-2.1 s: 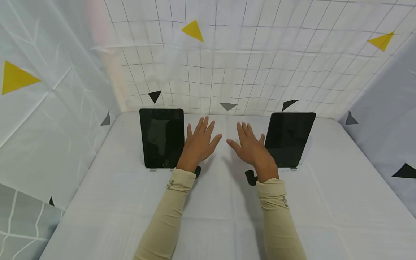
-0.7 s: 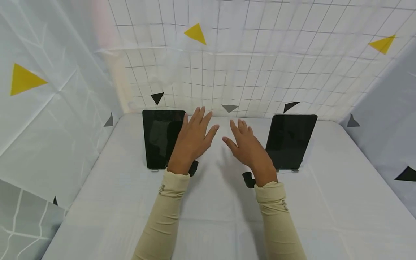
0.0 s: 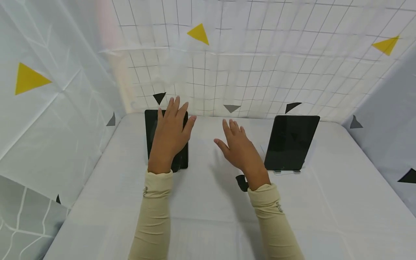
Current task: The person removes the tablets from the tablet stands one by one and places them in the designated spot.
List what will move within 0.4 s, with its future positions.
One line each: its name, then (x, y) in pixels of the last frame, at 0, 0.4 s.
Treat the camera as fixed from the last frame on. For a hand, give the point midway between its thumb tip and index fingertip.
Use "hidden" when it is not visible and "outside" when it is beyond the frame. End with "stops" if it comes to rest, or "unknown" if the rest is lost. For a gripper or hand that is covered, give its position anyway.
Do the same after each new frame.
left hand: (195, 110) (182, 108)

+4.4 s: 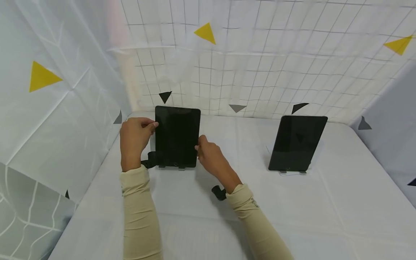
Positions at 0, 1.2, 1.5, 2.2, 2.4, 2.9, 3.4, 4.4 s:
black tablet: (177, 137) (204, 135) (210, 137) (216, 143) (216, 145) (217, 149) (218, 155) (217, 164)
left hand: (160, 123) (189, 123) (194, 125) (201, 131) (202, 132) (204, 137) (205, 143) (202, 146)
right hand: (202, 147) (229, 142) (234, 143) (239, 149) (240, 150) (241, 155) (241, 160) (241, 169)

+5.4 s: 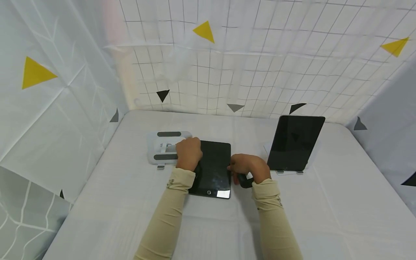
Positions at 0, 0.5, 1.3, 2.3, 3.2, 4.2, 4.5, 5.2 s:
left hand: (201, 151) (201, 151) (204, 153) (206, 154) (234, 129) (273, 151) (274, 157) (273, 158)
right hand: (235, 175) (234, 174) (233, 174) (233, 167) (251, 138) (324, 135) (321, 148) (321, 143)

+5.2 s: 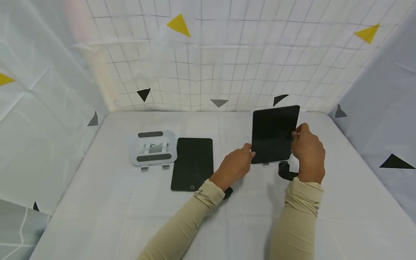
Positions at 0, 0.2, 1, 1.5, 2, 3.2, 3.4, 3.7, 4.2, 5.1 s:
black tablet: (273, 136) (273, 136) (269, 138) (261, 133) (250, 132) (234, 150) (233, 153) (233, 156) (232, 162) (233, 166)
left hand: (256, 152) (257, 154) (252, 146) (243, 142) (234, 138) (222, 150) (220, 153) (219, 158) (219, 163) (219, 167)
right hand: (301, 133) (299, 134) (294, 129) (287, 126) (277, 128) (258, 148) (256, 152) (255, 155) (254, 161) (254, 163)

